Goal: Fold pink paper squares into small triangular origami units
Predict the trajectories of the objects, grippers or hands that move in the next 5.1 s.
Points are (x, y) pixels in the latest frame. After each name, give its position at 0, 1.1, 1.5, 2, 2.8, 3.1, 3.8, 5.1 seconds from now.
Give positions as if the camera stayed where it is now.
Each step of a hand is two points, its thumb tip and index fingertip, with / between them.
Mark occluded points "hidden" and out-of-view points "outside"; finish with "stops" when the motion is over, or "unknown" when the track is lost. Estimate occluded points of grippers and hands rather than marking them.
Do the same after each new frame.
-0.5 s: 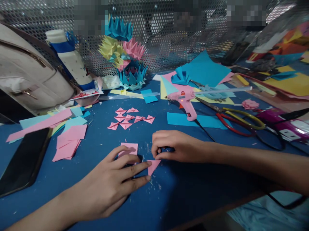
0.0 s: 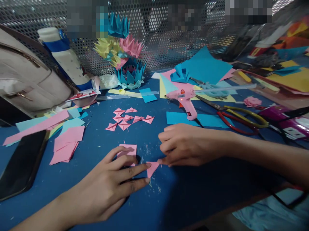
folded pink paper triangle: (152, 167) (151, 171) (150, 170) (150, 169) (151, 168) (151, 168) (153, 171) (158, 158)
left hand: (134, 188)/(152, 181) (137, 194)/(152, 182) (137, 195)/(152, 181) (139, 197)/(151, 182) (137, 199)/(151, 183) (137, 195)/(153, 183) (154, 167)/(145, 161) (150, 163)/(159, 171)
right hand: (167, 166)/(173, 164) (151, 169)/(152, 168) (155, 167)/(154, 166) (151, 166)/(153, 165) (160, 163)/(156, 165) (160, 170)/(157, 165) (153, 164)/(154, 165) (160, 165)/(160, 166)

